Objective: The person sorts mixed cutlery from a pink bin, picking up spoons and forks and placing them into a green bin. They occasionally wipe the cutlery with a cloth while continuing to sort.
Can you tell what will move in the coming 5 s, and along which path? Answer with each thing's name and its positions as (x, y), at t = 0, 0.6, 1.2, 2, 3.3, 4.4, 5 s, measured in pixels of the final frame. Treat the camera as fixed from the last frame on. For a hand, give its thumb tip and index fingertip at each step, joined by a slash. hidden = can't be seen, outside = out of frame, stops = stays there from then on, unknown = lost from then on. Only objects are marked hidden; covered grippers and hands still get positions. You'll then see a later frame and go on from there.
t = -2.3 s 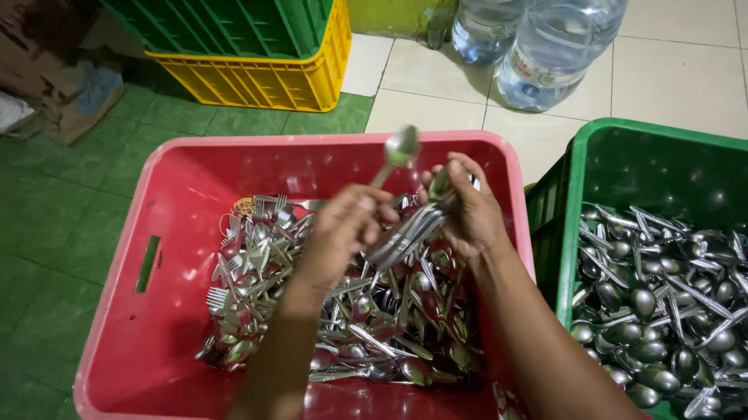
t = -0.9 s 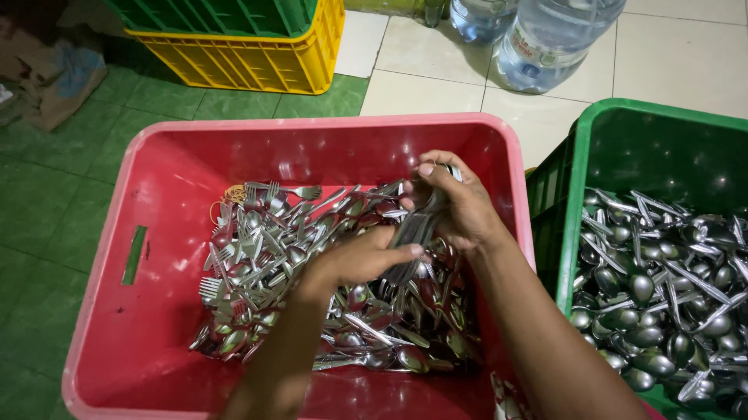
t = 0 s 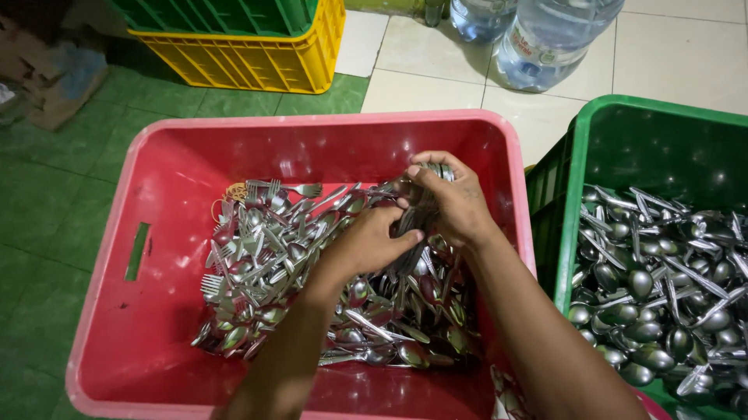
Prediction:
bunch of metal spoons: (415, 222) (418, 219) (417, 219) (458, 223) (544, 371) outside (507, 384)
pink and white floral cloth: (507, 396) (507, 396) (507, 396) (507, 396) (507, 396) outside outside
left hand: (414, 241)/(406, 243) (424, 248)/(421, 248) (422, 244)/(419, 251) (453, 252)/(431, 277) (579, 404)/(581, 388) outside (534, 374)/(566, 361)
right hand: (403, 171)/(408, 159) (414, 162)/(416, 153) (416, 163)/(419, 155) (475, 196)/(466, 177) outside outside outside

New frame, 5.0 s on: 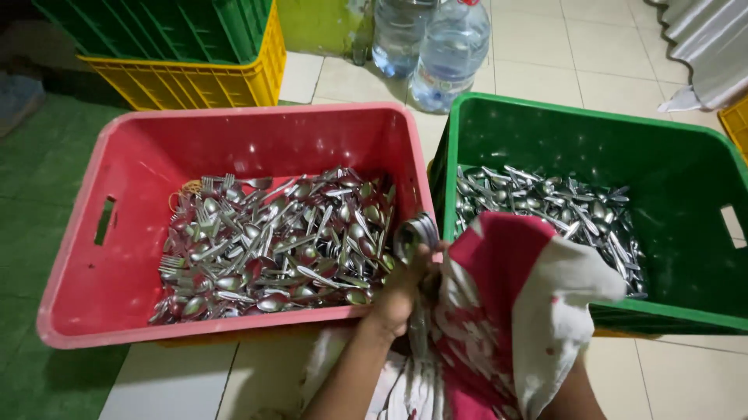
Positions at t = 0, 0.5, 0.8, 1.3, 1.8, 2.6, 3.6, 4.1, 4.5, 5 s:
bunch of metal spoons: (417, 262) (396, 261) (407, 245) (448, 266) (448, 284) (427, 274) (437, 274) (420, 274) (419, 270) (430, 275)
pink and white floral cloth: (514, 306) (487, 298) (459, 297) (489, 292) (493, 300) (495, 309) (484, 306) (472, 316) (487, 301) (489, 299)
left hand: (429, 243)/(454, 246) (426, 245)/(431, 267) (432, 255)/(426, 269) (469, 284)/(466, 275) (476, 305)/(461, 311) (464, 284)/(456, 294) (470, 290)/(457, 301) (444, 286)/(430, 313) (462, 276)/(444, 288) (466, 297)/(454, 291)
right hand: (446, 397)/(454, 355) (435, 274)/(438, 258) (454, 257)/(449, 250) (525, 209)/(495, 216) (513, 230)/(510, 219) (498, 260)/(499, 244) (496, 245)/(499, 247) (456, 272)/(460, 262) (500, 237)/(500, 246) (489, 234)/(490, 230)

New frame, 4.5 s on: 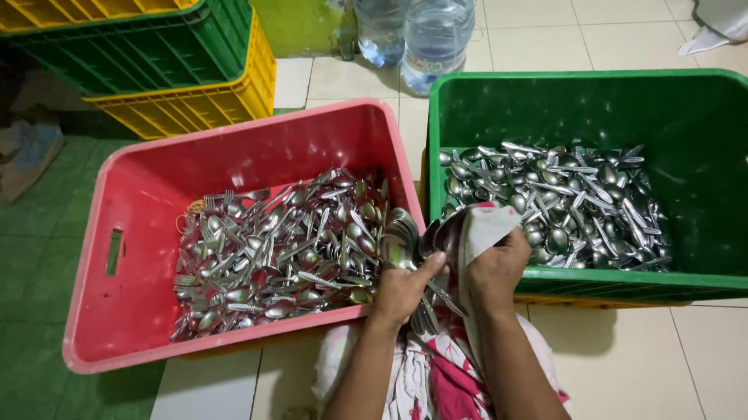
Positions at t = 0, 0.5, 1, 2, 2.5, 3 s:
pink and white floral cloth: (473, 280) (477, 278) (462, 297) (480, 276) (473, 285) (530, 282)
single metal spoon: (444, 243) (445, 246) (453, 209) hidden hidden hidden
single metal spoon: hidden hidden hidden (444, 244) (496, 197) hidden
left hand: (444, 258)/(433, 272) (451, 278)/(442, 273) (435, 249)/(425, 237) (450, 268)/(447, 278) (430, 245)/(421, 285) (436, 245)/(439, 269)
right hand: (474, 215)/(476, 223) (463, 212)/(466, 208) (438, 251)/(440, 256) (486, 210)/(490, 200) (465, 216)/(460, 222) (528, 224)/(513, 218)

